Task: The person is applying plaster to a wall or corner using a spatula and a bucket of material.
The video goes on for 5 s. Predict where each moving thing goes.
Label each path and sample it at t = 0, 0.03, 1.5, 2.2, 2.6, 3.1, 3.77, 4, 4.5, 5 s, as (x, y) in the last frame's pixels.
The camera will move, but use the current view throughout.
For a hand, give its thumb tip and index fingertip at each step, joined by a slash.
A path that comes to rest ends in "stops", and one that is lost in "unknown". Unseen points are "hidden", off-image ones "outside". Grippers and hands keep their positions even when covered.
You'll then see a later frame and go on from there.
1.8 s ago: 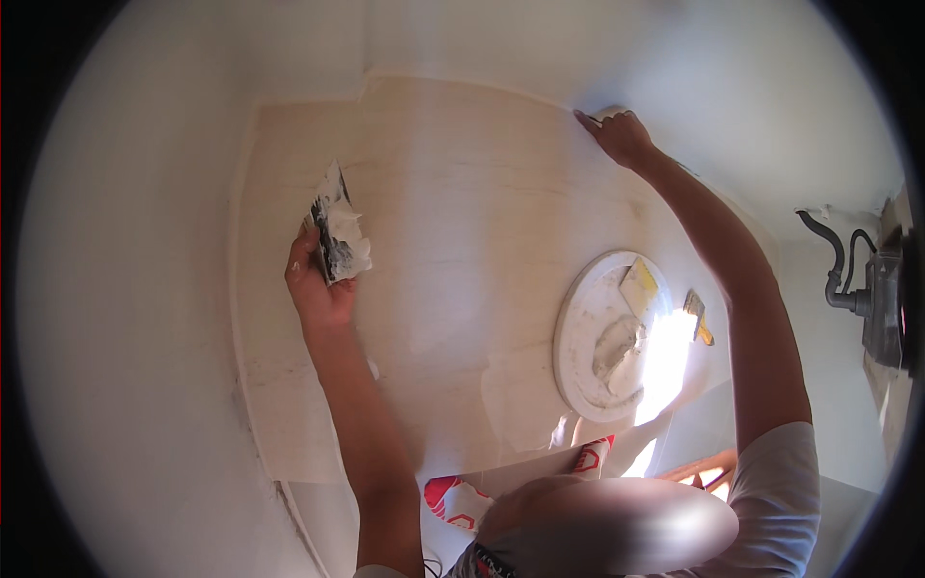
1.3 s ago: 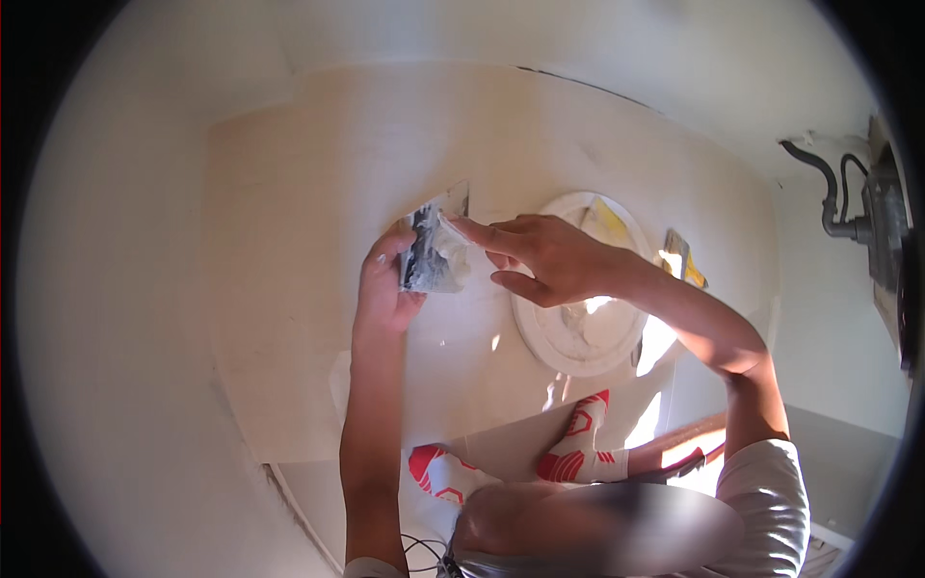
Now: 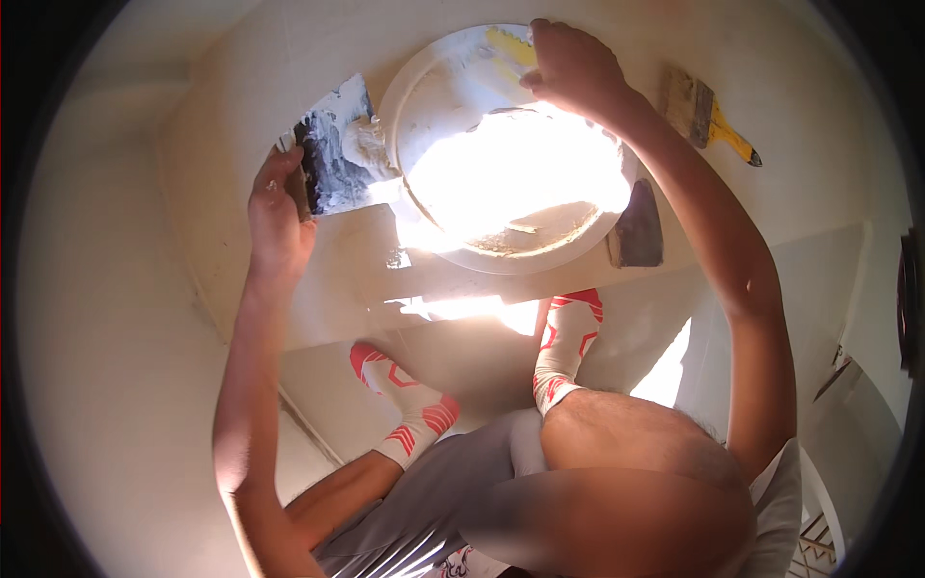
wide metal putty scraper: (341, 152) (347, 147) (257, 131) (244, 124) (269, 155) (364, 178) (270, 137) (291, 129) (299, 143) (319, 124)
yellow plastic spreader: (510, 52) (512, 54) outside outside (388, 4) (553, 145) (454, 61) (434, 72) outside outside
left hand: (286, 156)/(306, 138) (293, 156)/(311, 140) (234, 151)/(235, 137) (223, 144)/(225, 133) (247, 170)/(255, 157) (330, 183)/(358, 162) (239, 156)/(252, 131) (248, 149)/(254, 126) (277, 162)/(282, 154) (296, 143)/(302, 139)
right hand: (539, 79)/(544, 46) (539, 80)/(543, 46) outside outside outside (540, 173)/(513, 166) (386, 58)/(301, 79) (340, 81)/(252, 111) outside outside

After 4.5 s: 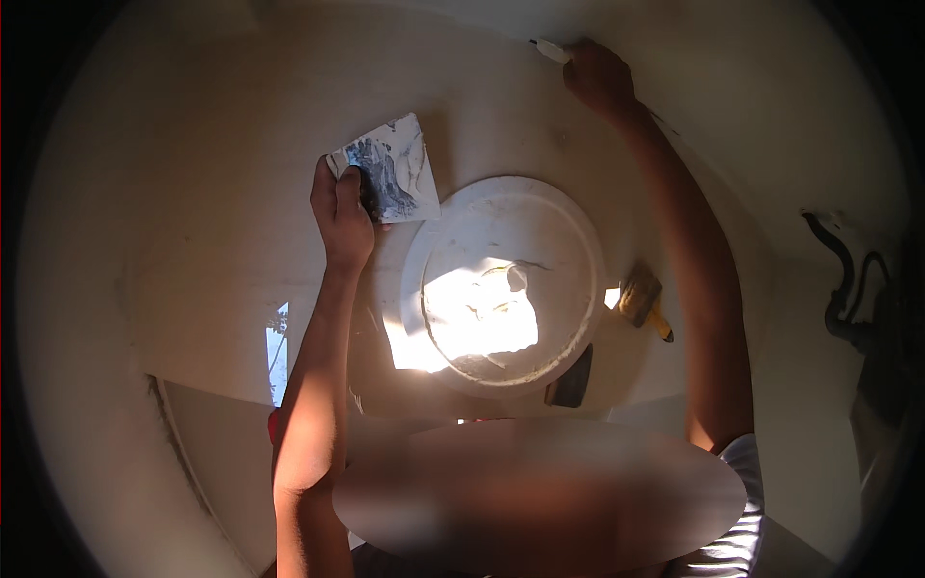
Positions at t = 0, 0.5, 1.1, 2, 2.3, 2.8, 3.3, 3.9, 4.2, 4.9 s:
wide metal putty scraper: (392, 172) (417, 165) (402, 165) (441, 238) (467, 191) (449, 200) (529, 300) (420, 134) (426, 127) (456, 147)
yellow plastic spreader: (554, 52) (545, 59) (579, 55) (576, 247) (593, 282) (547, 211) (598, 339) (603, 63) (602, 75) (635, 137)
left hand: (354, 172)/(364, 168) (381, 165)/(389, 166) (361, 166)/(368, 165) (403, 218)/(433, 207) (426, 165)/(449, 155) (405, 189)/(429, 187) (491, 282)/(504, 262) (380, 129)/(389, 127) (386, 123)/(395, 126) (429, 139)/(437, 135)
right hand: (574, 62)/(571, 55) (565, 68)/(565, 62) (597, 69)/(593, 59) (611, 258)/(584, 249) (613, 301)/(591, 287) (541, 223)/(527, 174) (638, 346)/(609, 341) (616, 80)/(611, 69) (628, 88)/(622, 83) (657, 151)/(648, 139)

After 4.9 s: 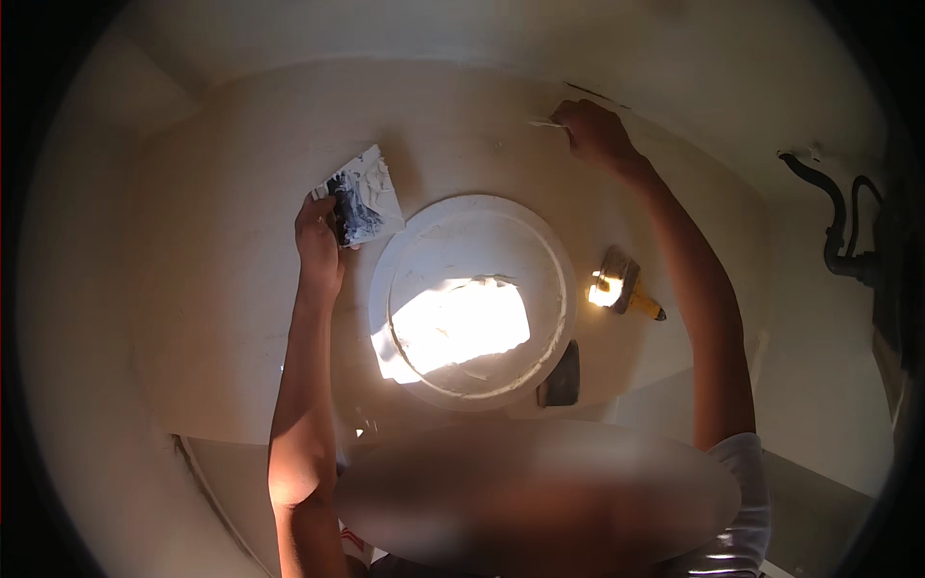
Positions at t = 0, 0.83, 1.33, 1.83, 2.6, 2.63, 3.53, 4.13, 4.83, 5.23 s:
wide metal putty scraper: (361, 198) (388, 153) (389, 149) (406, 160) (469, 198) (452, 180) (378, 125) (484, 179) (426, 257) (448, 239)
yellow plastic spreader: (548, 123) (588, 76) (589, 90) (568, 106) (564, 222) (570, 204) (631, 89) (581, 155) (545, 266) (549, 214)
left hand: (336, 199)/(342, 193) (354, 149)/(363, 141) (357, 145)/(363, 140) (371, 159)/(382, 153) (434, 184)/(443, 189) (417, 170)/(427, 172) (347, 122)/(350, 111) (443, 166)/(460, 167) (387, 251)/(396, 246) (409, 228)/(419, 212)
right hand: (574, 129)/(562, 120) (612, 91)/(605, 79) (600, 98)/(599, 93) (600, 122)/(593, 109) (617, 225)/(590, 222) (622, 204)/(599, 198) (644, 99)/(638, 89) (614, 174)/(610, 148) (566, 281)/(562, 263) (583, 245)/(571, 228)

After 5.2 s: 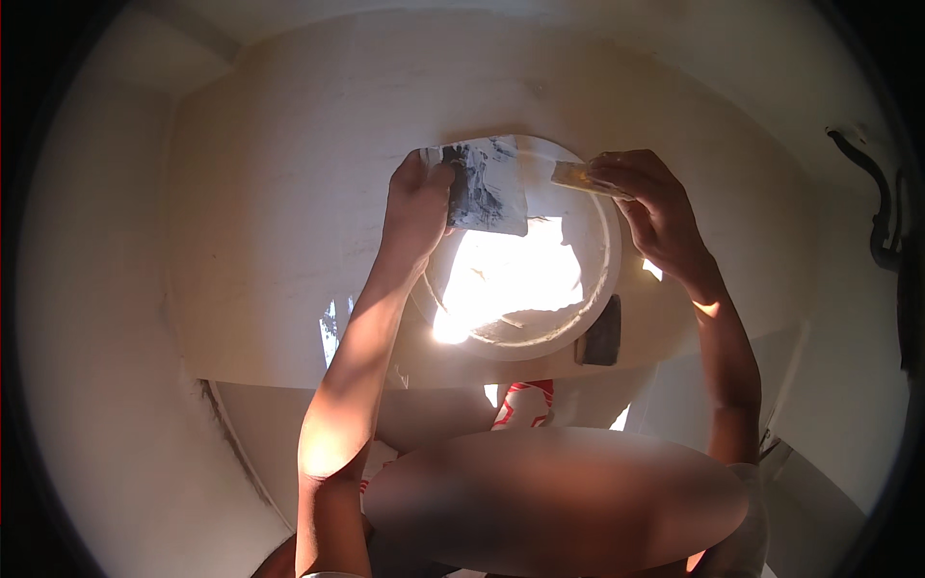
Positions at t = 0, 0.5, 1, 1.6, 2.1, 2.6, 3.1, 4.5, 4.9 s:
wide metal putty scraper: (484, 185) (386, 151) (377, 144) (380, 158) (385, 158) (374, 182) (374, 161) (491, 128) (458, 118)
yellow plastic spreader: (581, 178) (500, 46) (434, 29) (466, 77) (578, 208) (569, 219) stops
left hand: (448, 173)/(457, 161) (359, 153)/(363, 145) (348, 151)/(352, 142) (357, 168)/(363, 162) (352, 163)/(362, 159) (345, 189)/(349, 177) (346, 172)/(350, 162) (459, 123)/(484, 117) (419, 114)/(434, 106)
right hand: (609, 190)/(596, 172) (535, 53)/(520, 44) (454, 38)/(449, 35) (486, 75)/(475, 74) (582, 213)/(575, 205) (561, 194)/(560, 155) (426, 29)/(394, 20) (538, 159)/(495, 70) (569, 129)/(523, 91)

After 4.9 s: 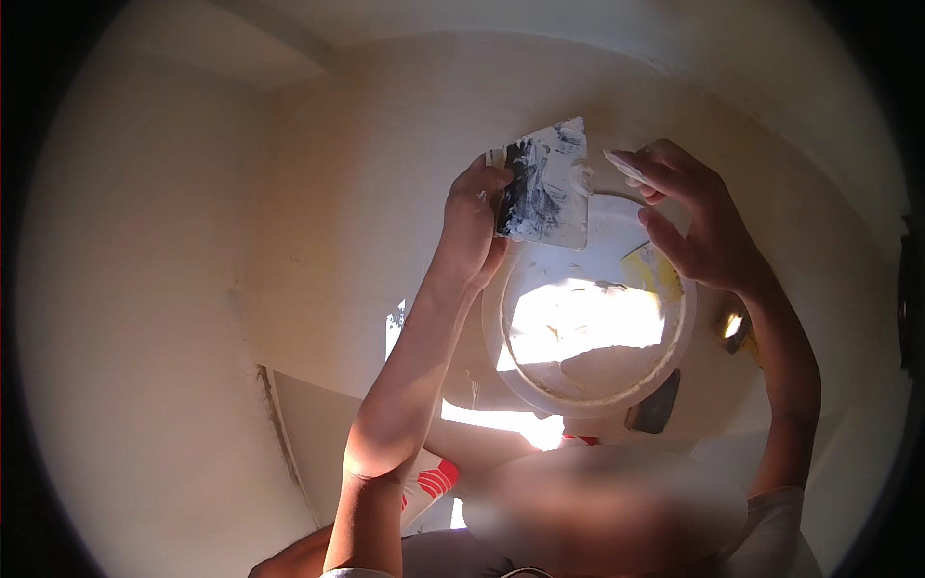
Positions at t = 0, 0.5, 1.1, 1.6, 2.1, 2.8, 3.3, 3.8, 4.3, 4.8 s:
wide metal putty scraper: (543, 185) (430, 189) (405, 211) (416, 208) (423, 203) (466, 175) (628, 180) (663, 181) (591, 172) (565, 184)
left hand: (503, 175)/(520, 167) (408, 196)/(420, 187) (383, 202)/(404, 177) (398, 197)/(415, 179) (411, 187)/(424, 181) (455, 170)/(482, 160) (604, 162)/(623, 153) (648, 174)/(669, 170) (575, 164)/(591, 153) (547, 170)/(571, 157)
right hand: (655, 220)/(614, 174) (502, 154)/(465, 130) (430, 54)/(403, 46) (435, 57)/(406, 48) (562, 51)/(529, 37) (716, 99)/(694, 77) (758, 173)/(751, 134) (724, 236)/(708, 187) (674, 94)/(648, 63) (768, 151)/(755, 121)

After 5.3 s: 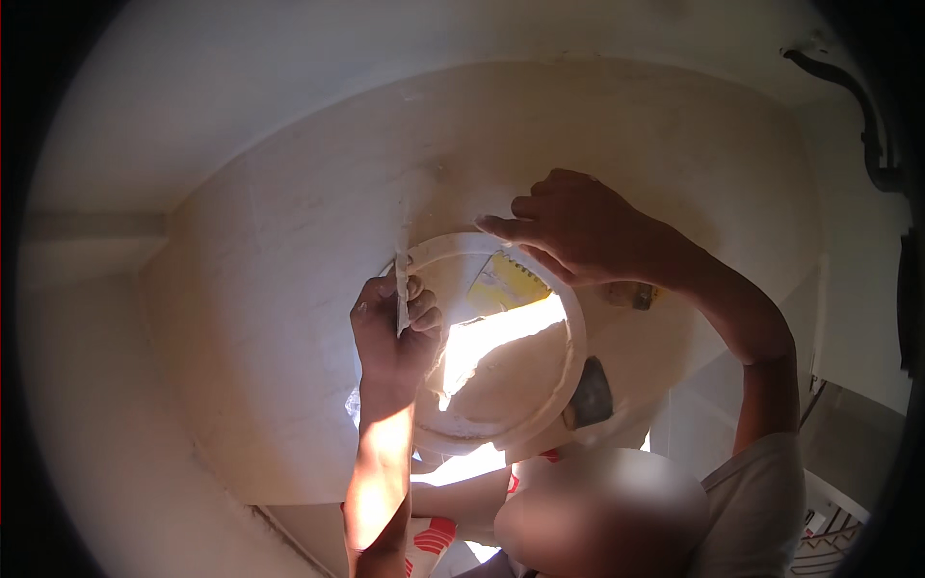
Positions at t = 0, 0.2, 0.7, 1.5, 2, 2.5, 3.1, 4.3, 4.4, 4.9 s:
wide metal putty scraper: (402, 282) (360, 276) (345, 273) (437, 269) (512, 272) (501, 238) (377, 219) (294, 294) (285, 301) (237, 368)
left hand: (391, 276)/(407, 264) (345, 274)/(357, 261) (329, 271)/(358, 250) (403, 260)/(431, 232) (491, 258)/(517, 235) (478, 226)/(492, 206) (364, 215)/(390, 196) (280, 290)/(304, 263) (272, 297)/(296, 268) (226, 373)/(248, 329)
right hand: (537, 237)/(478, 205) (568, 117)/(523, 90) (599, 62)/(557, 51) (619, 150)/(602, 101) (614, 264)/(586, 218) (619, 197)/(606, 170) (690, 76)/(691, 73) (670, 74)/(673, 75) (659, 72)/(663, 72) (588, 57)/(590, 58)

